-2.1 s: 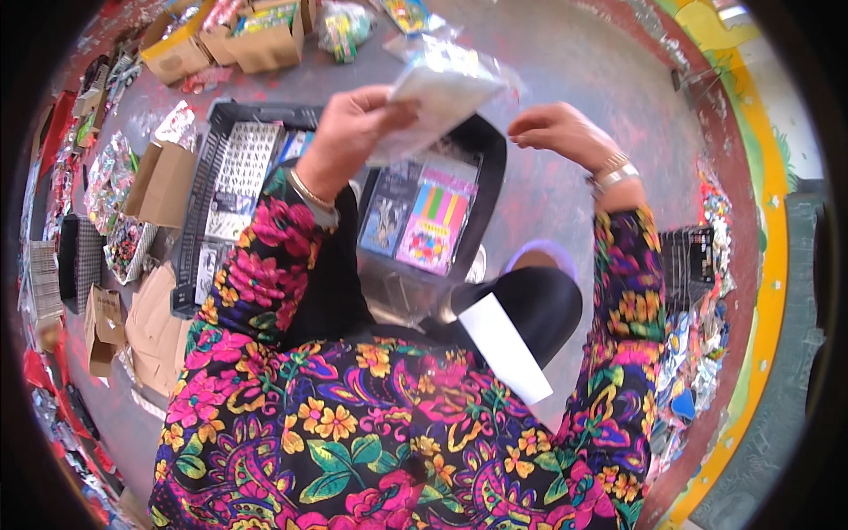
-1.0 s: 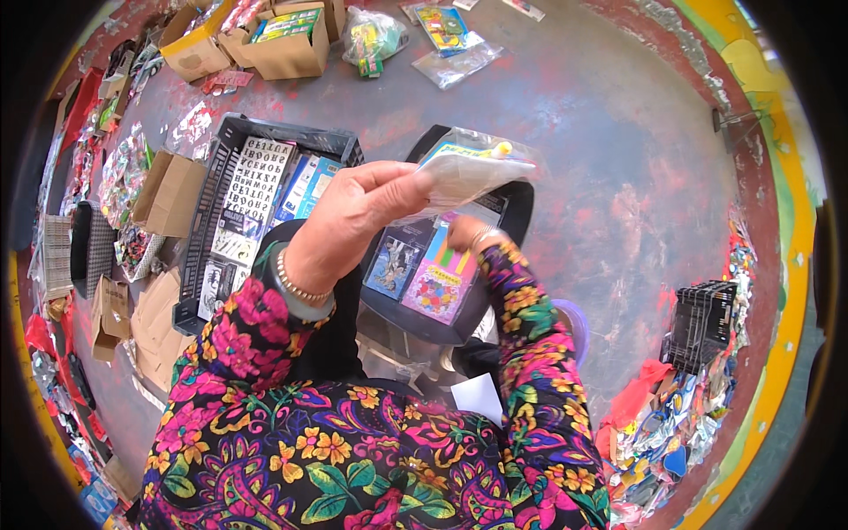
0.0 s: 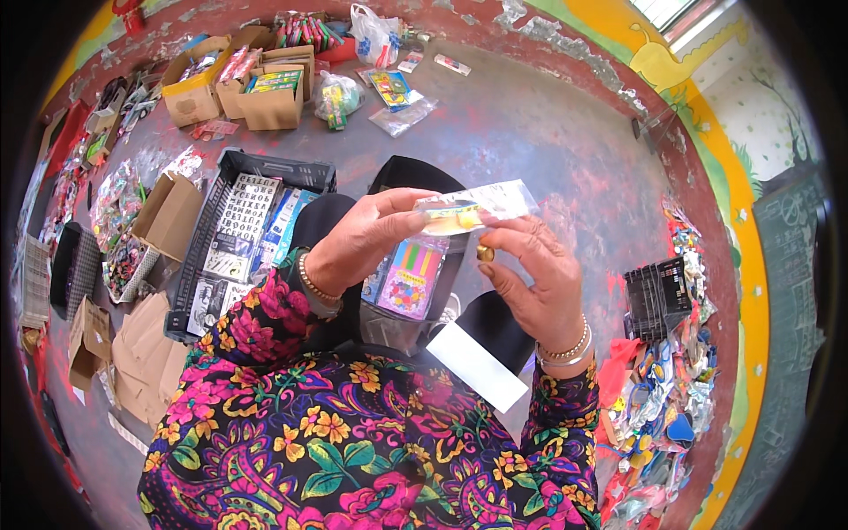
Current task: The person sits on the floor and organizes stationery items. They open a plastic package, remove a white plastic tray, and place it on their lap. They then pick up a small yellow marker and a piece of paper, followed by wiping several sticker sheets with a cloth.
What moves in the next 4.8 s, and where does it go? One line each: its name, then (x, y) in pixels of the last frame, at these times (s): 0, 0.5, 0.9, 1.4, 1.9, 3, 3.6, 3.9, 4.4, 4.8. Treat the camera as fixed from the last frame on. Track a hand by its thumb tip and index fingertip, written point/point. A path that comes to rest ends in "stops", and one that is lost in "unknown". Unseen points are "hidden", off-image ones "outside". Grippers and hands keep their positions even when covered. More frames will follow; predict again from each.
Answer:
clear plastic stationery package with blue and yellow header: (472, 209) (432, 214) (429, 215) (445, 219) (435, 228) (440, 239) (478, 227) (465, 247) (466, 234) (455, 248)
white marker with yellow cap: (457, 217) (429, 211) (448, 219) (468, 228) (486, 236) (458, 245) hidden hidden hidden hidden
small gold metal trinket: (485, 252) (486, 252) (460, 250) hidden hidden hidden hidden hidden hidden hidden
left hand: (420, 216)/(447, 206) (408, 187)/(436, 195) (412, 188)/(446, 184) (434, 203)/(454, 225) (417, 191)/(440, 212) (443, 228)/(458, 238) (426, 177)/(465, 201) (433, 212)/(446, 210) (430, 212)/(449, 206) (443, 224)/(464, 212)
right hand: (486, 263)/(491, 240) (480, 267)/(486, 239) (486, 261)/(488, 230) (412, 266)/(428, 261) (548, 238)/(537, 231) (480, 273)/(465, 256) (515, 245)/(509, 212) (510, 231)/(511, 210) (557, 205)/(513, 199) (494, 246)/(489, 239)

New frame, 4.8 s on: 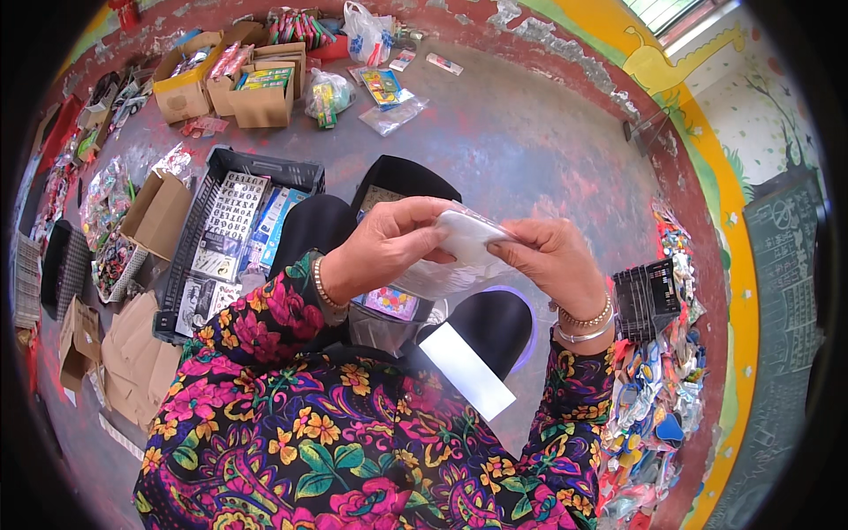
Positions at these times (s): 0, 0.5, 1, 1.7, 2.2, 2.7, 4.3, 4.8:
clear plastic stationery package with blue and yellow header: (457, 252) (465, 240) (458, 224) (454, 199) (416, 229) (407, 263) (402, 275) (399, 269)
white marker with yellow cap: hidden hidden hidden (408, 174) hidden hidden (398, 243) (401, 247)
left hand: (446, 228)/(466, 216) (452, 220)/(459, 227) (435, 198)/(446, 195) (337, 111)/(355, 115) (437, 352)/(431, 329) (430, 371)/(429, 360) (420, 306)/(417, 287) (428, 310)/(428, 289)
right hand: (497, 250)/(491, 242) (499, 249)/(497, 244) (512, 224)/(505, 214) (487, 224)/(481, 213) (434, 241)/(431, 234) (419, 277)/(415, 270) (388, 248)/(390, 253) (408, 281)/(413, 291)

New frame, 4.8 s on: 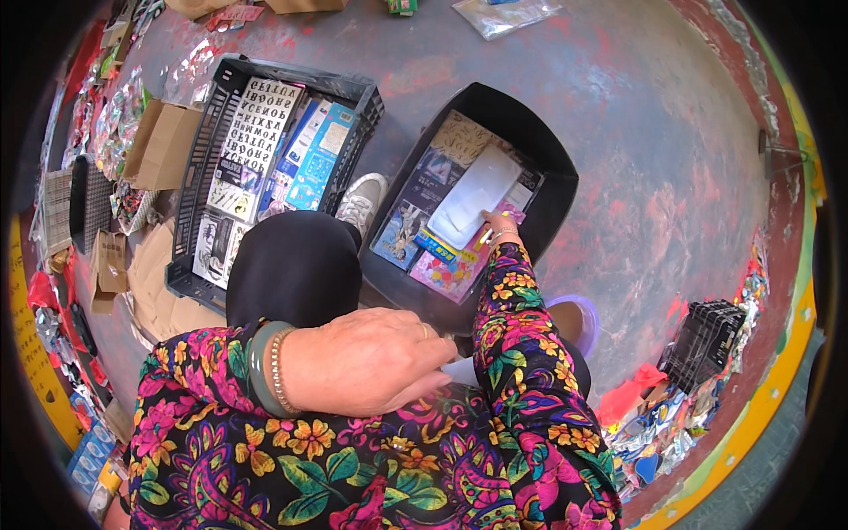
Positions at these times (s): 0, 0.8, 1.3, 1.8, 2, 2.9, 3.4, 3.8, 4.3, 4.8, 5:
clear plastic stationery package with blue and yellow header: (469, 204) (365, 310) stops
white marker with yellow cap: (482, 173) (485, 181) (610, 127) (634, 347) (613, 354) (580, 288) (569, 278) (570, 289) (567, 285) (550, 275) (534, 281)
small gold metal trinket: hidden hidden hidden (643, 307) (619, 322) (522, 240) (509, 243) (519, 246) (514, 242) (526, 238) (511, 238)
white paper strip: (461, 372) (461, 372) (471, 378) (493, 318) (489, 292) (442, 335) (447, 319) (432, 333) (430, 331) (430, 325) (432, 320)
left hand: (437, 385)/(452, 351) (433, 362)/(436, 339) (451, 357)/(462, 300) (453, 274)/(465, 265) (461, 229)/(459, 233) (515, 249)/(522, 243) (496, 251)/(508, 234) (496, 253)/(509, 240) (499, 231)/(506, 232) (503, 252)/(524, 233) (500, 247)/(521, 223)
right hand: (480, 210)/(483, 221) (471, 167)/(473, 178) (592, 91)/(583, 101) (663, 307)/(646, 287) (652, 319)/(613, 304) (525, 264)/(542, 231) (521, 256)/(522, 225) (521, 260)/(531, 235) (518, 255)/(525, 224) (553, 233)/(525, 239) (548, 242)/(515, 233)

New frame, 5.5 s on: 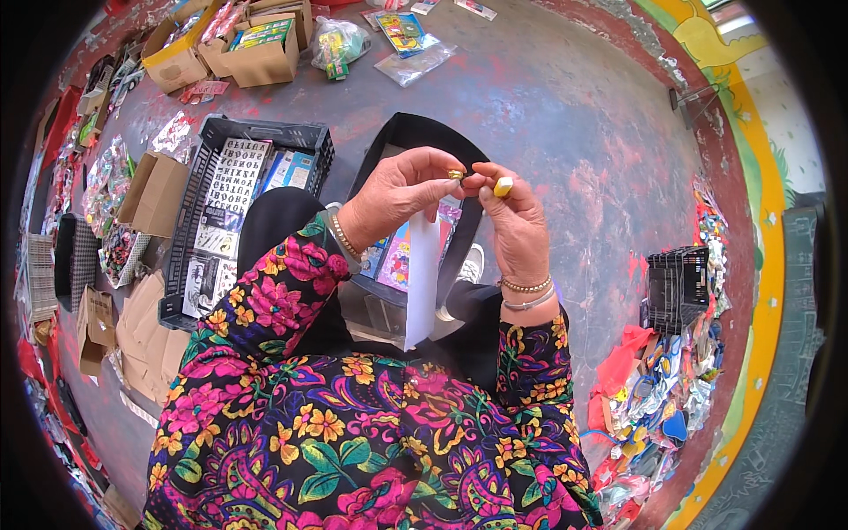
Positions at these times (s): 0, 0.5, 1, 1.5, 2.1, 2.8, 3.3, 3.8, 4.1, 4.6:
white marker with yellow cap: (501, 191) (483, 197) (493, 200) (516, 201) (502, 187) (518, 181) (514, 186) (502, 189) (453, 208) (464, 213)
small gold metal trinket: (456, 175) (454, 180) (447, 175) (450, 177) (450, 178) (463, 196) (458, 202) (457, 202) hidden hidden
white paper strip: (421, 278) (419, 286) (415, 285) (414, 284) (415, 285) (414, 290) (407, 294) (405, 295) (395, 299) (397, 284)
left hand: (454, 186)/(464, 171) (452, 184)/(460, 187) (442, 177)/(449, 182) (444, 179)/(451, 184) (446, 179)/(451, 185) (457, 202)/(473, 190) (453, 208)/(467, 197) (452, 197)/(453, 205) (450, 213)/(443, 211) (438, 187)/(427, 196)
right hand: (486, 190)/(479, 171) (481, 189)/(466, 170) (508, 176)/(482, 174) (530, 180)/(513, 209) (524, 178)/(512, 171) (549, 175)/(537, 164) (546, 181)/(540, 164) (523, 178)/(506, 168) (453, 194)/(442, 187) (457, 199)/(454, 195)

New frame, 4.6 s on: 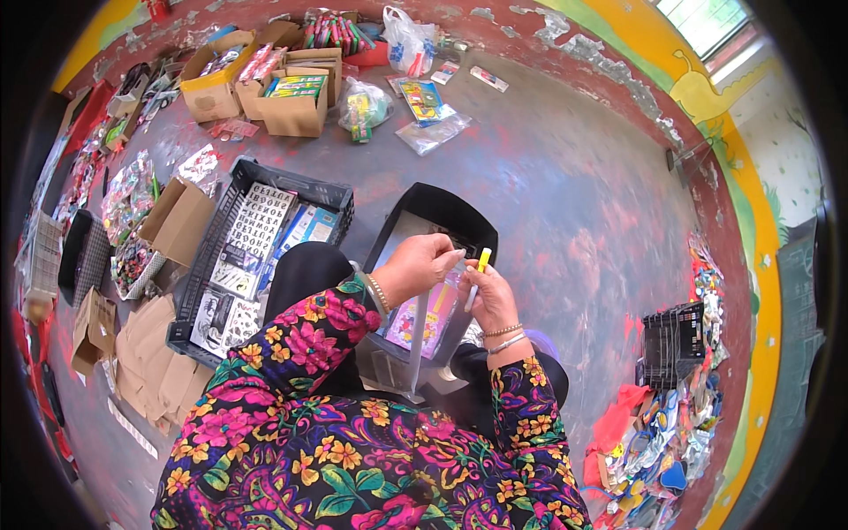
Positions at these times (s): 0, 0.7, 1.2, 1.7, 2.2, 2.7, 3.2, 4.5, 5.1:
white marker with yellow cap: (478, 278) (435, 308) (599, 320) (484, 435) hidden hidden hidden hidden hidden
white paper strip: (417, 338) (419, 339) (433, 338) (424, 335) (504, 276) (523, 261) (502, 289) (487, 299) (495, 285)
left hand: (460, 254)/(449, 262) (462, 258)/(453, 264) (479, 257)/(468, 266) (472, 254)/(461, 264) (452, 220)/(455, 232) (483, 254)/(480, 262) (498, 278)/(494, 281) (490, 264)/(497, 269) (490, 296)/(503, 266)
right hand: (473, 266)/(470, 263) (427, 306)/(425, 303) (602, 318)/(599, 308) (506, 437)/(504, 433) (683, 355)/(677, 346) (547, 270)/(535, 262) (533, 283)/(524, 279) (508, 300)/(502, 286) (533, 281)/(526, 262)

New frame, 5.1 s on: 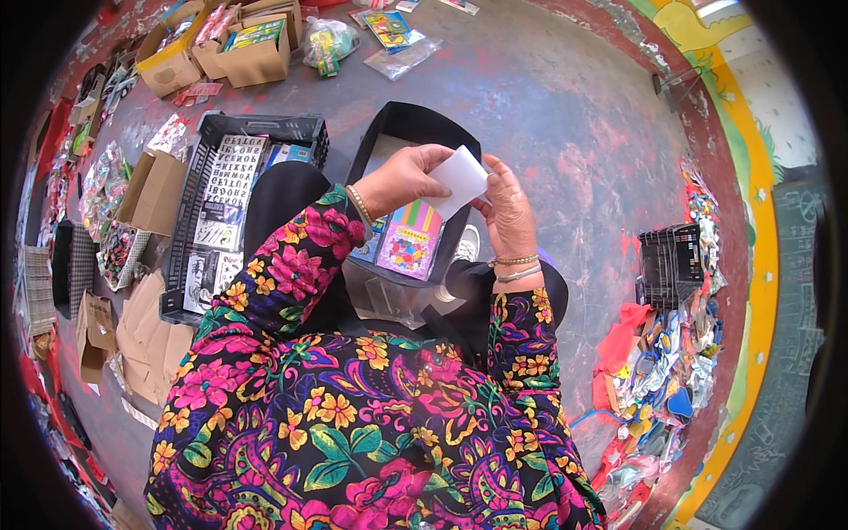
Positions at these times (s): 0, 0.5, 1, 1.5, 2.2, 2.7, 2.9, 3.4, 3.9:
white paper strip: (454, 183) (475, 185) (479, 182) (469, 181) (478, 189) (472, 187) (472, 197) (464, 179) (469, 189)
left hand: (449, 194)/(463, 162) (465, 193)/(458, 184) (462, 191)/(464, 181) (454, 184)/(458, 174) (459, 184)/(464, 184) (455, 185)/(458, 184) (457, 188)/(459, 189) (449, 163)/(453, 171) (454, 175)/(457, 181)
right hand: (495, 175)/(488, 158) (502, 175)/(496, 162) (503, 173)/(504, 163) (491, 180)/(488, 170) (502, 183)/(498, 180) (485, 190)/(486, 185) (486, 191)/(488, 187) (484, 187)/(483, 181) (493, 180)/(488, 176)

